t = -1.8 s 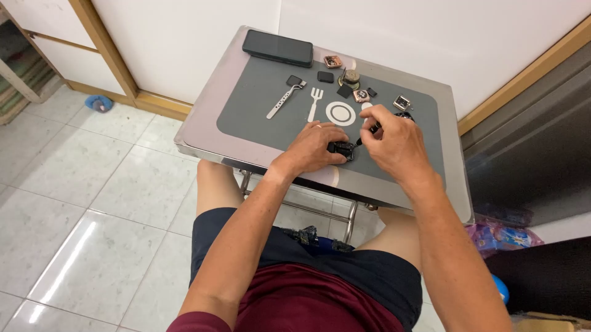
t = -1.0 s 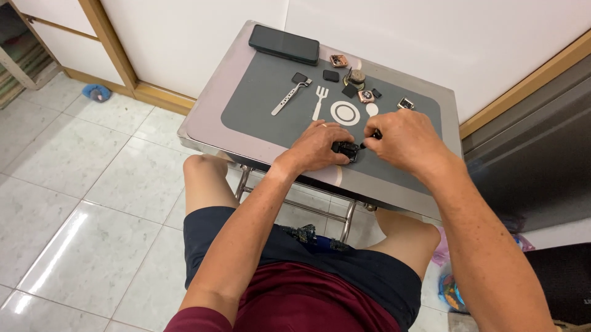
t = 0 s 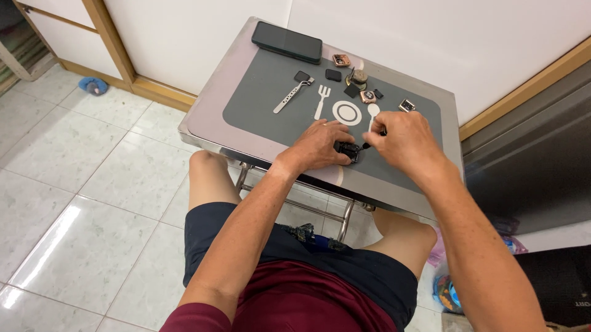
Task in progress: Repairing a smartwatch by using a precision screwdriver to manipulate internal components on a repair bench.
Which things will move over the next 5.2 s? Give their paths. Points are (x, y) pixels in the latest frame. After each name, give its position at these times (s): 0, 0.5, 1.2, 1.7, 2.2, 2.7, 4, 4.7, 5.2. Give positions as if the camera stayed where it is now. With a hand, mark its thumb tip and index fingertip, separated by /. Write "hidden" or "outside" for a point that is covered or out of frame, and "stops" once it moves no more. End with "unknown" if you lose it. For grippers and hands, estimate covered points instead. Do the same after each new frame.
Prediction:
right hand: (370, 134)/(375, 136) (372, 133)/(372, 129) (367, 134)/(359, 105) (370, 141)/(355, 115) (373, 136)/(365, 117) (374, 144)/(364, 114) (373, 145)/(358, 115) (368, 134)/(369, 114) (370, 140)/(372, 137)

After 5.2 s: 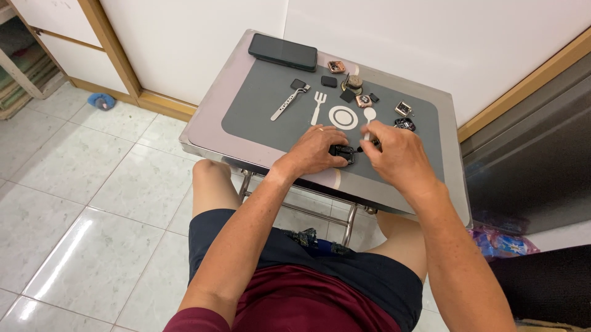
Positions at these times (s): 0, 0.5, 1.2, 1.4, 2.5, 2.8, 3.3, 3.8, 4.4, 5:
right hand: (365, 143)/(367, 140) (365, 139)/(352, 125) (368, 138)/(359, 127) (368, 147)/(353, 121) (363, 142)/(353, 126) (363, 145)/(353, 125) (364, 139)/(361, 126) (365, 147)/(350, 120) (366, 140)/(359, 125) (365, 145)/(352, 126)

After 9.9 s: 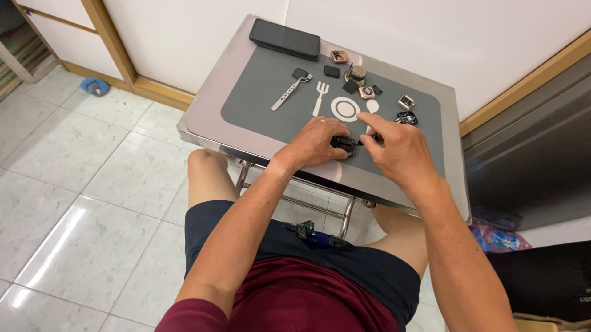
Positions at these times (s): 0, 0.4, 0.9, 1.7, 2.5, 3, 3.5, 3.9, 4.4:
right hand: (368, 137)/(360, 119) (367, 136)/(357, 120) (369, 138)/(357, 115) (366, 143)/(350, 112) (366, 142)/(354, 115) (367, 134)/(359, 122) (370, 140)/(357, 107) (367, 143)/(351, 110) (369, 136)/(359, 121)

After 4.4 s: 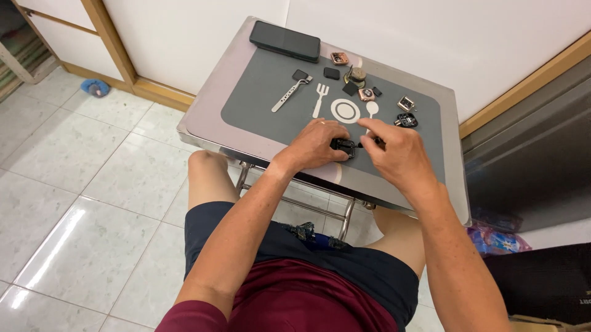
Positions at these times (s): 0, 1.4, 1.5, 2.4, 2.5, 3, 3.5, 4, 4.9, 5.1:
right hand: (368, 137)/(358, 122) (371, 141)/(359, 117) (368, 136)/(362, 122) (368, 136)/(359, 111) (368, 131)/(363, 115) (368, 133)/(361, 109) (365, 137)/(354, 114) (370, 135)/(358, 110) stops

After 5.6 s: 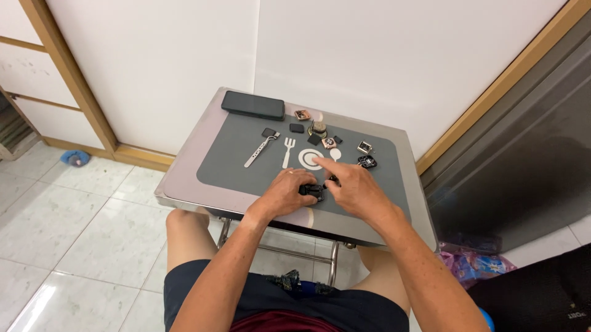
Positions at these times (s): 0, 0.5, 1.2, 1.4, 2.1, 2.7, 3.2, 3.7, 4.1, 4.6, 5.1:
left hand: (318, 201)/(317, 182) (317, 201)/(317, 182) (317, 202)/(317, 181) (318, 200)/(317, 181) (316, 200)/(317, 180) (313, 199)/(319, 179) (311, 201)/(321, 167) stops
right hand: (328, 183)/(314, 159) (326, 178)/(320, 158) (330, 180)/(321, 157) (327, 177)/(323, 161) (333, 179)/(327, 156) (329, 176)/(325, 156) (331, 177)/(321, 154) (326, 175)/(324, 156) (326, 176)/(321, 156) (332, 184)/(314, 156) (328, 175)/(317, 163)

